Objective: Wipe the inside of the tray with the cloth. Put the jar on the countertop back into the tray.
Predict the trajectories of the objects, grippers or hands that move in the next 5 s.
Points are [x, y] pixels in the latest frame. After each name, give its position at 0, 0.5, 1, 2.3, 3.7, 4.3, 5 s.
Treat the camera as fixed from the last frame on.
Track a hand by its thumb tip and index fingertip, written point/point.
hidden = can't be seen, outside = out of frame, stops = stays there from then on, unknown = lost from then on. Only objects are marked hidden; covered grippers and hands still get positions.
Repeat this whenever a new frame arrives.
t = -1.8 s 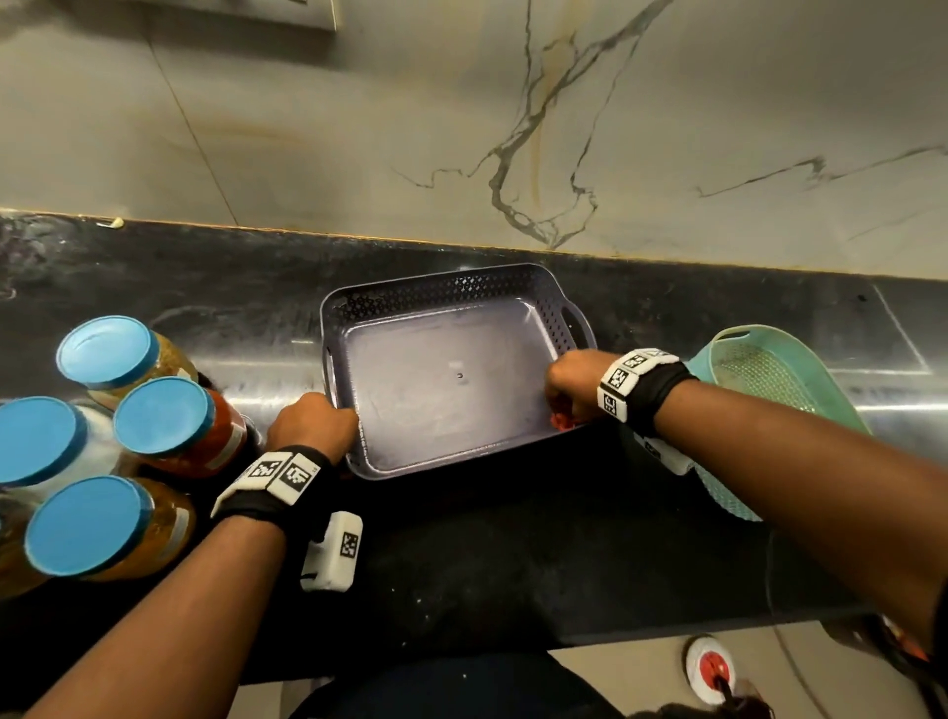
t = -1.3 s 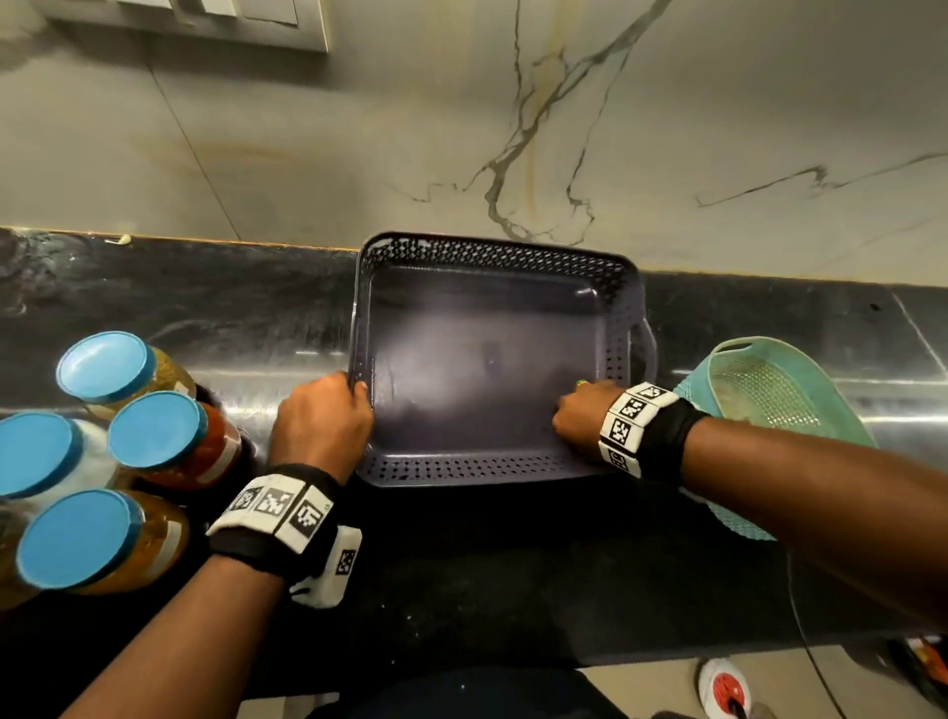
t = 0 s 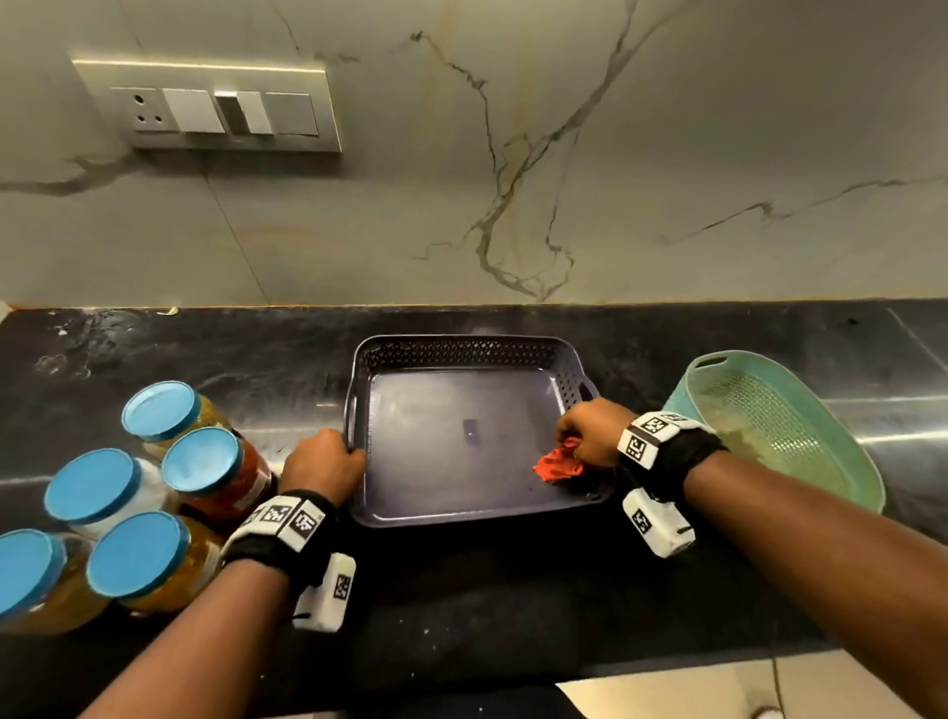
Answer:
dark purple plastic tray: [470, 430] [469, 438] [479, 437] [466, 430] [442, 404] stops
red cloth: [557, 464] [557, 483] [554, 460] [731, 441] stops
blue-lidded jar of amber contents: [157, 562] [157, 562] [157, 562] [157, 562] [178, 542] [231, 424] [396, 362]
blue-lidded jar of red contents: [219, 473] [219, 473] [219, 473] [219, 473] [205, 488] [319, 361] [490, 386]
left hand: [359, 454]/[348, 470] [386, 456]/[330, 440] [485, 427]/[450, 396] [431, 502]/[376, 438] [196, 548]/[116, 533] [242, 410]/[189, 343] [396, 367]/[401, 321]
right hand: [573, 448]/[558, 446] [564, 471]/[532, 465] [573, 454]/[567, 451] [544, 454]/[582, 435] [200, 514]/[170, 456] [315, 378]/[328, 306] [487, 397]/[506, 338]

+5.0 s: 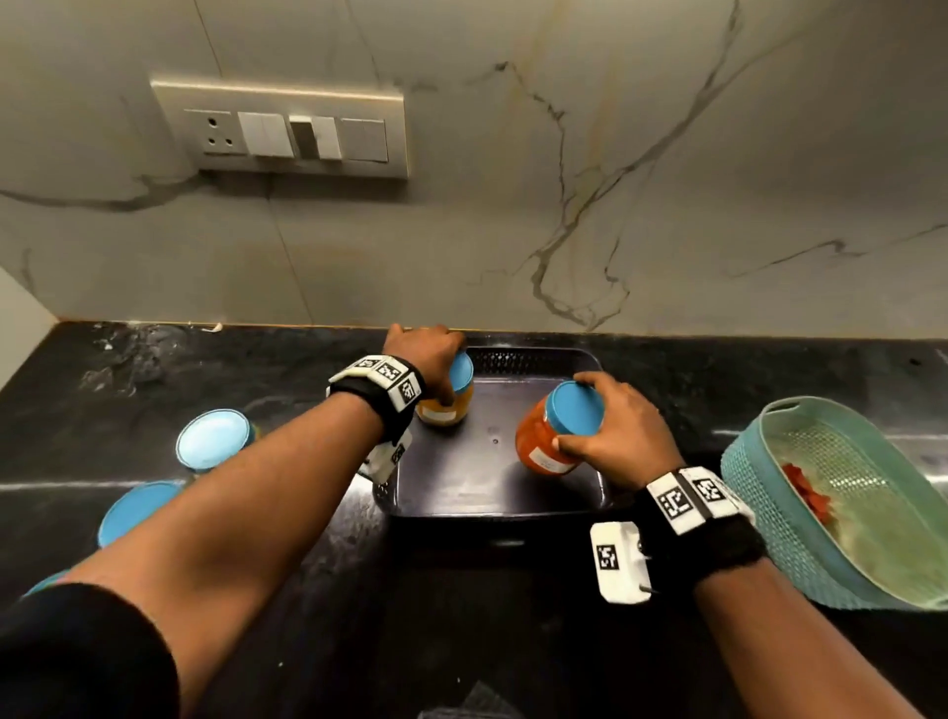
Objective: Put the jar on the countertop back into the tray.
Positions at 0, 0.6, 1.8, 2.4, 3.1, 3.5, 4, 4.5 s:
blue-lidded jar of amber contents: [447, 393] [444, 390] [439, 374] stops
blue-lidded jar of red contents: [557, 428] [503, 379] stops
blue-lidded jar of yellow contents: [218, 445] [218, 445] [218, 445] [268, 450] [585, 381] [554, 384] [556, 386] [562, 377]
blue-lidded jar of white contents: [144, 513] [144, 513] [181, 528] [195, 525] [434, 415] [472, 417] [471, 437] [467, 428]
left hand: [453, 401]/[457, 352] [452, 403]/[451, 344] [170, 519]/[104, 488] [192, 540]/[133, 496] [434, 446]/[421, 367] [482, 435]/[474, 378] [474, 450]/[477, 394] [379, 421]/[387, 392]
right hand: [557, 443]/[576, 379] [497, 389]/[516, 340] [252, 454]/[198, 401] [252, 465]/[238, 405] [576, 386]/[605, 335] [552, 394]/[568, 340] [570, 378]/[596, 318] [484, 395]/[485, 343]

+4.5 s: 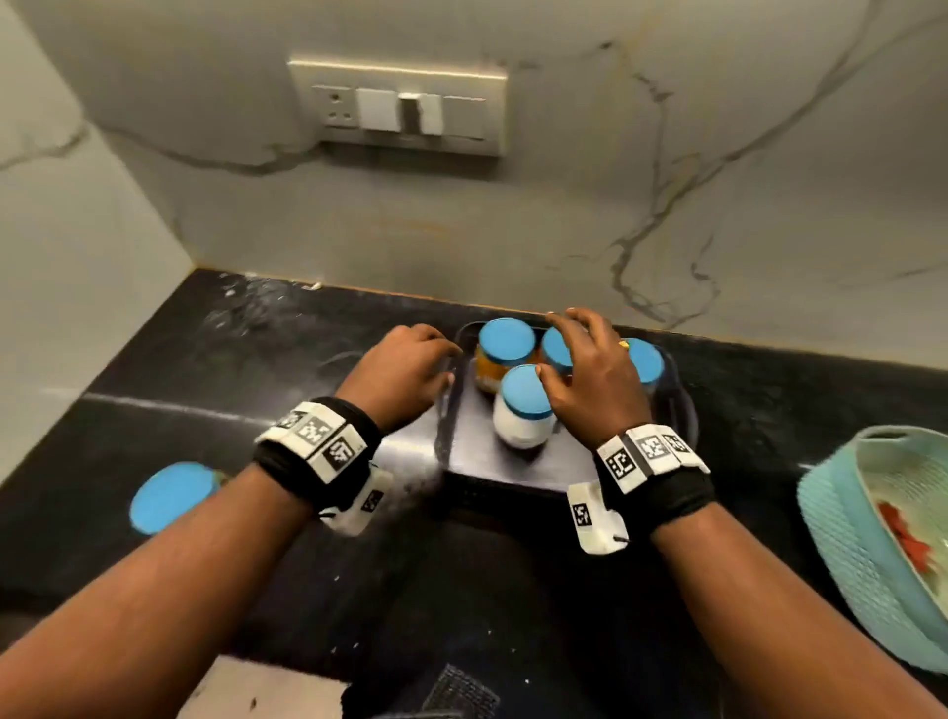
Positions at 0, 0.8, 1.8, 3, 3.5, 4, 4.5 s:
dark purple plastic tray: [563, 422] [563, 422] [563, 422] [563, 422] [556, 410] [558, 367] [557, 369]
blue-lidded jar of brown contents: [179, 500] [175, 532] [605, 377] [589, 417] [589, 359] stops
left hand: [444, 380]/[454, 356] [157, 530]/[146, 505] [515, 356]/[514, 325] [517, 422]/[492, 373] [428, 401]/[432, 363] [442, 362]/[445, 317] [462, 349]/[440, 324]
right hand: [545, 370]/[553, 320] [180, 539]/[125, 490] [597, 356]/[638, 321] [623, 418]/[641, 375] [663, 458]/[692, 410] [647, 404]/[684, 363] [644, 401]/[688, 359]

